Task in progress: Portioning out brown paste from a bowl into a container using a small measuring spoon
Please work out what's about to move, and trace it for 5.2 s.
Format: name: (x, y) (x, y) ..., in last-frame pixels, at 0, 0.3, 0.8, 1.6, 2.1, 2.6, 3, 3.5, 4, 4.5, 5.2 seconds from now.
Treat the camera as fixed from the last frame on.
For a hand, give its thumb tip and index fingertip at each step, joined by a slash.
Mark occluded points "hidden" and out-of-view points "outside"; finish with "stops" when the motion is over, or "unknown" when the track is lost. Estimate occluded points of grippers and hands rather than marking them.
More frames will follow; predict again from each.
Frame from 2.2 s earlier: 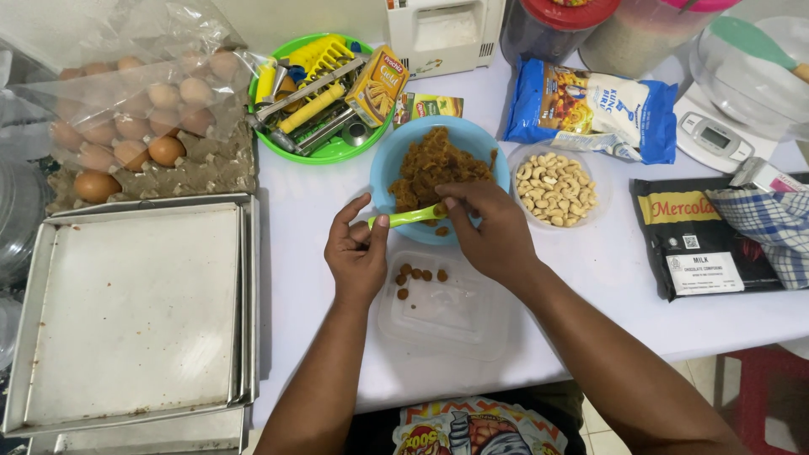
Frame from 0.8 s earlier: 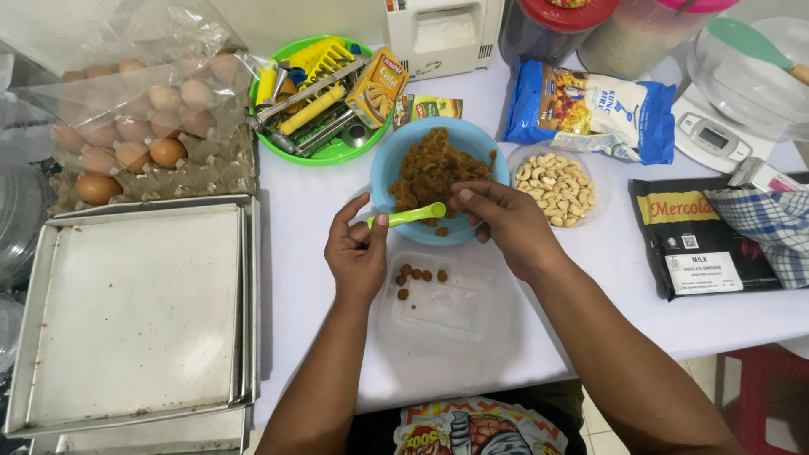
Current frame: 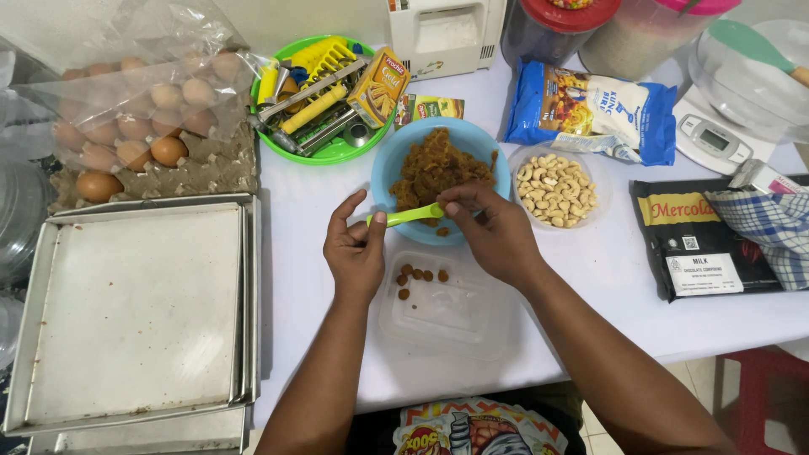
right hand: (448, 202)/(443, 192) (446, 209)/(435, 197) (436, 208)/(437, 197) (436, 213)/(437, 207) (451, 211)/(435, 198) (441, 216)/(429, 198) (445, 220)/(438, 204) (442, 220)/(432, 201) (448, 229)/(438, 214) (445, 221)/(427, 214) (458, 210)/(432, 204)

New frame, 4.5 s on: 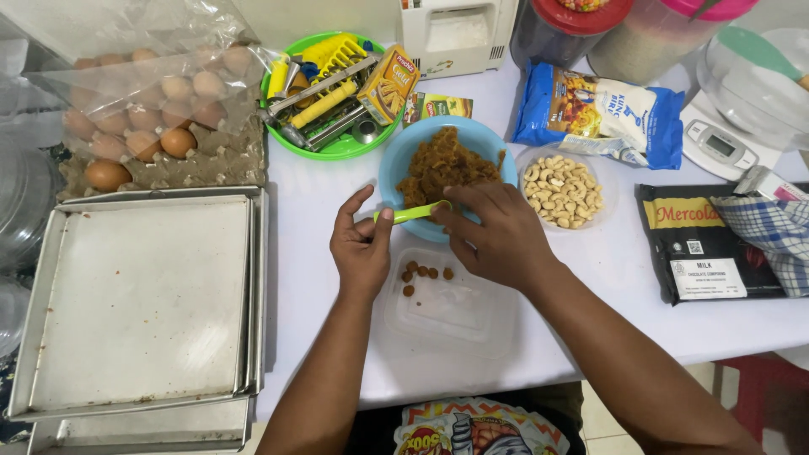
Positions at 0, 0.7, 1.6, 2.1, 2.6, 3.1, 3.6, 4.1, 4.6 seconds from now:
small ball of brown paste: (441, 207) hidden hidden (474, 264) (464, 282) stops
right hand: (453, 219)/(435, 211) (466, 208)/(441, 202) (444, 219)/(438, 207) (469, 271)/(466, 264) (477, 279)/(470, 262) (485, 274)/(473, 262) (491, 253)/(467, 244) (449, 233)/(444, 225) (442, 229)/(440, 216)

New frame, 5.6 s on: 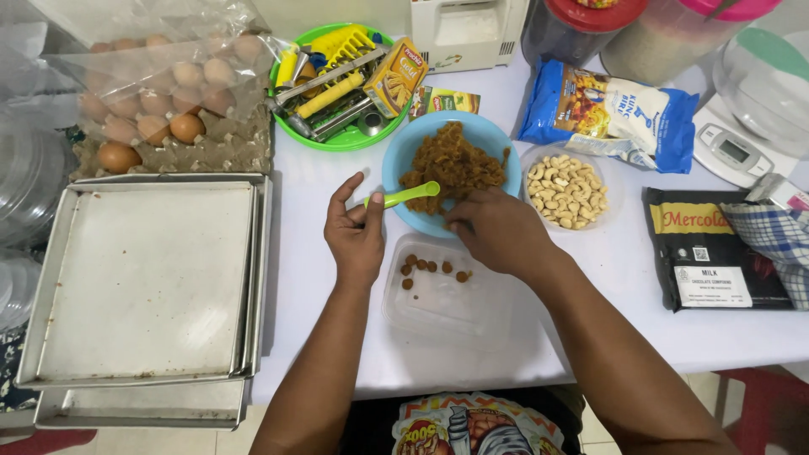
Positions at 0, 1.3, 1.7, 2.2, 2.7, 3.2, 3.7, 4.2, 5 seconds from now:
small green measuring spoon: (404, 195) (412, 201) (411, 202) (413, 202) (412, 203) (416, 207) (417, 207) (411, 203) (418, 209)
left hand: (374, 197)/(359, 177) (384, 200)/(370, 176) (381, 200)/(366, 176) (384, 200)/(368, 175) (382, 200)/(365, 176) (389, 205)/(371, 176) (389, 204)/(373, 175) (382, 203)/(363, 176) (391, 205)/(375, 177)
right hand: (456, 225)/(452, 219) (445, 194)/(439, 188) (437, 202)/(435, 196) (452, 194)/(445, 185) (456, 208)/(445, 207) (448, 211)/(445, 191) (450, 213)/(453, 192) (447, 207)/(443, 180) (445, 212)/(441, 204)

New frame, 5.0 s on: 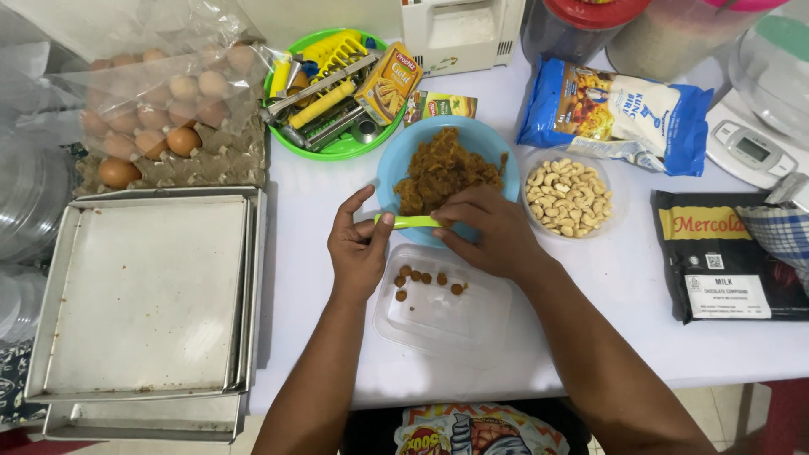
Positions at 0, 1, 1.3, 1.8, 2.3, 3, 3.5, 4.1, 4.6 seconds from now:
small ball of brown paste: hidden hidden hidden (450, 224) (434, 207) (445, 219) stops
right hand: (438, 226)/(434, 218) (444, 228)/(436, 221) (445, 229)/(441, 220) (445, 233)/(444, 214) (452, 227)/(443, 218) (463, 224)/(444, 204) (465, 227)/(448, 217) (455, 230)/(447, 215) (457, 226)/(457, 221)

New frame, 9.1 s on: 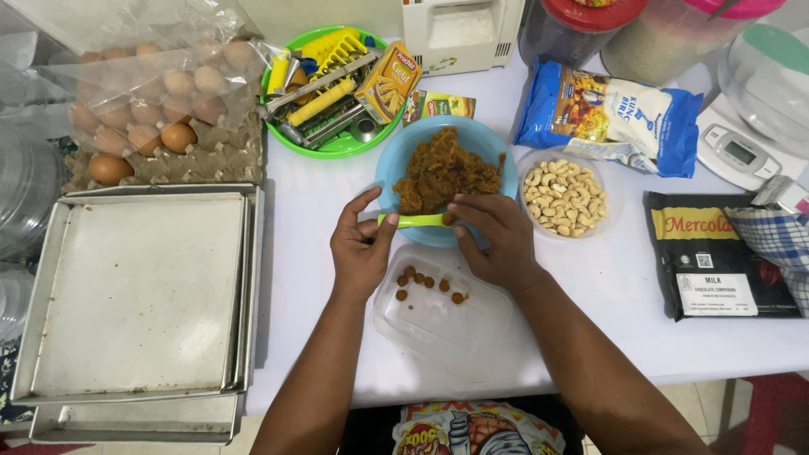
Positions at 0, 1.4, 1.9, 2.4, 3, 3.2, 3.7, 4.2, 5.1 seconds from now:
right hand: (460, 223)/(449, 208) (454, 222)/(443, 222) (445, 228)/(445, 210) stops

